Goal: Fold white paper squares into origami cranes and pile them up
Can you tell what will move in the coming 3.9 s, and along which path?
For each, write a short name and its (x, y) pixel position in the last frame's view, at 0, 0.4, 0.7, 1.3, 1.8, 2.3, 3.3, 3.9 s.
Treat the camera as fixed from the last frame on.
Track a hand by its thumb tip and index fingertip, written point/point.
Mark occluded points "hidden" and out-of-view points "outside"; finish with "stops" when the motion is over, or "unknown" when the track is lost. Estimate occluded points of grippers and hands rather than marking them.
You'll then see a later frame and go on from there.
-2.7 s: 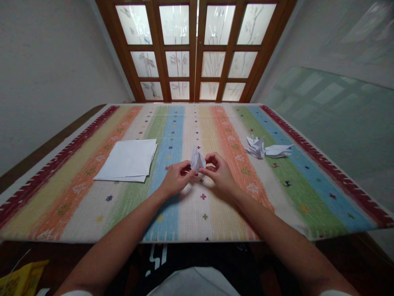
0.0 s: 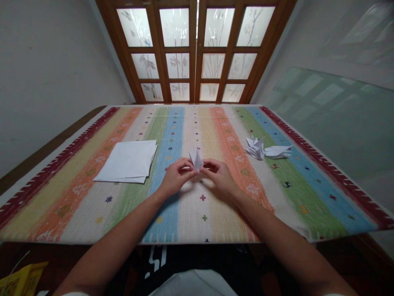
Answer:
white origami crane: (197, 163) (198, 162) (197, 163) (196, 167) (196, 172) (199, 179) stops
left hand: (199, 171)/(193, 173) (198, 171)/(195, 169) (198, 172)/(195, 171) (199, 172)/(198, 171) (202, 172)/(196, 177) (201, 180)/(198, 183) (203, 178)/(200, 179) (203, 178)/(199, 180)
right hand: (198, 170)/(198, 165) (199, 169)/(199, 164) (199, 170)/(199, 165) (197, 173)/(199, 171) (197, 171)/(202, 174) (197, 170)/(199, 174) (201, 170)/(205, 168) (201, 169)/(203, 169)

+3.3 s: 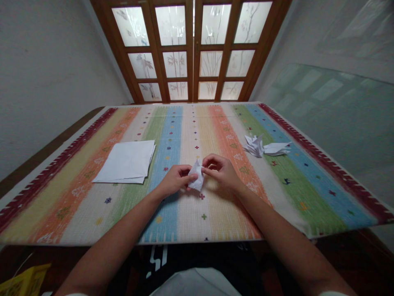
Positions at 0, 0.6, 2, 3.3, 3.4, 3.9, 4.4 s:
white origami crane: (196, 176) (197, 177) (192, 169) (193, 166) (192, 166) (194, 168) (196, 166)
left hand: (201, 177)/(199, 178) (202, 177)/(198, 179) (194, 170)/(192, 170) (188, 158)/(185, 166) (187, 160)/(181, 163) (191, 166)/(184, 165) (187, 168)/(186, 164)
right hand: (200, 169)/(203, 167) (200, 168)/(202, 168) (197, 169)/(202, 168) (202, 164)/(201, 164) (202, 164)/(201, 164) (201, 163)/(200, 162) (205, 162)/(204, 161)

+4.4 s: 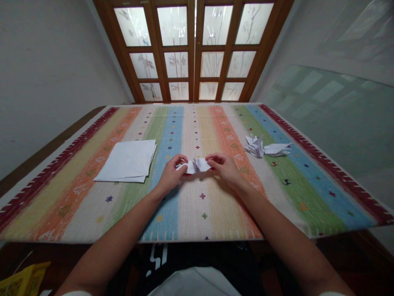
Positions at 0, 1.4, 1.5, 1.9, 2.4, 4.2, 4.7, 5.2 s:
white origami crane: (196, 166) (198, 169) (198, 169) (199, 168) (198, 164) (276, 147) (275, 164) (275, 164)
left hand: (188, 168)/(187, 164) (195, 171)/(191, 167) (195, 171)/(190, 167) (195, 171)/(185, 158) (192, 164)/(182, 161) (178, 164)/(182, 162) (158, 163)/(163, 160) (159, 162)/(162, 155)
right hand: (206, 162)/(205, 161) (202, 171)/(204, 167) (202, 171)/(205, 167) (206, 164)/(205, 161) (209, 158)/(205, 152) (291, 145)/(299, 143) (306, 143)/(310, 143) (277, 137)/(280, 137)

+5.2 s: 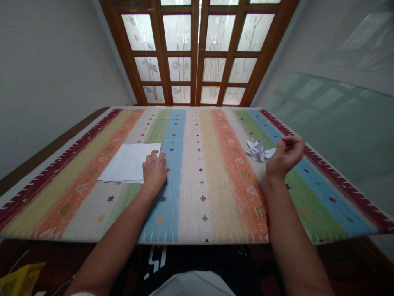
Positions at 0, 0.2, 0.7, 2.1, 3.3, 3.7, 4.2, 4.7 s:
white paper square: (132, 162) (133, 162) (192, 158) (201, 164) (199, 171) (194, 168) (197, 170) (200, 165)
left hand: (161, 163)/(163, 157) (157, 163)/(162, 158) (182, 177)/(195, 172) (184, 171)/(184, 160) (200, 188)/(198, 179) (197, 179)/(194, 182) (198, 184)/(196, 181) (192, 174)/(194, 175)
right hand: (278, 142)/(280, 142) (237, 150)/(236, 150) (220, 163)/(213, 158) (224, 167)/(220, 158) (216, 181)/(207, 179) (205, 174)/(200, 163) (205, 173)/(206, 171) (211, 160)/(211, 160)

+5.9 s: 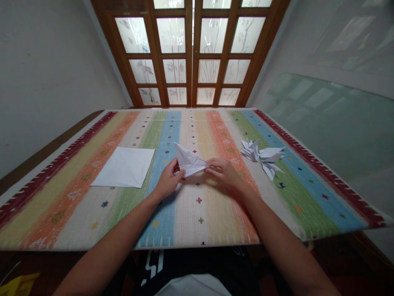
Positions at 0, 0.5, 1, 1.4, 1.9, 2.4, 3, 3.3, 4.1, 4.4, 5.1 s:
white paper square: (190, 163) (193, 167) (195, 169) (199, 177) (199, 179) (199, 177) (202, 178) (202, 179) (195, 167) (193, 169) (196, 177)
left hand: (187, 170)/(186, 165) (191, 177)/(190, 168) (190, 176)/(187, 155) (192, 177)/(194, 164) (194, 182)/(200, 168) (194, 182)/(200, 171) (190, 185)/(196, 179) (190, 185)/(194, 180) (190, 173)/(184, 168) (187, 171)/(184, 163) (188, 183)/(194, 179)
right hand: (204, 170)/(203, 172) (203, 171)/(199, 163) (201, 175)/(199, 174) (198, 172)/(198, 173) (199, 171)/(200, 173) (200, 171)/(199, 167) (207, 176)/(197, 178) (207, 179)/(200, 181) (203, 173)/(204, 163) (201, 178)/(198, 159) (206, 190)/(197, 188)

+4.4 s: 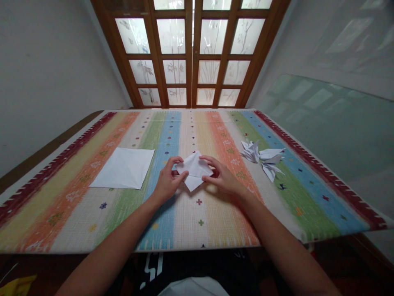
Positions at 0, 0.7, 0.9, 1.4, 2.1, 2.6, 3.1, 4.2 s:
white paper square: (193, 170) (196, 178) stops
left hand: (187, 172)/(184, 163) (188, 184)/(194, 181) (189, 186)/(195, 183) (192, 185)/(191, 180) (190, 185)/(192, 172) (190, 186)/(191, 176) (191, 185)/(193, 175) (189, 186)/(190, 180)
right hand: (201, 179)/(198, 160) (205, 192)/(197, 189) (205, 188)/(199, 189) (198, 180)/(196, 175) (201, 175)/(195, 166) (201, 173)/(199, 170) (202, 176)/(195, 178) (205, 183)/(206, 177)

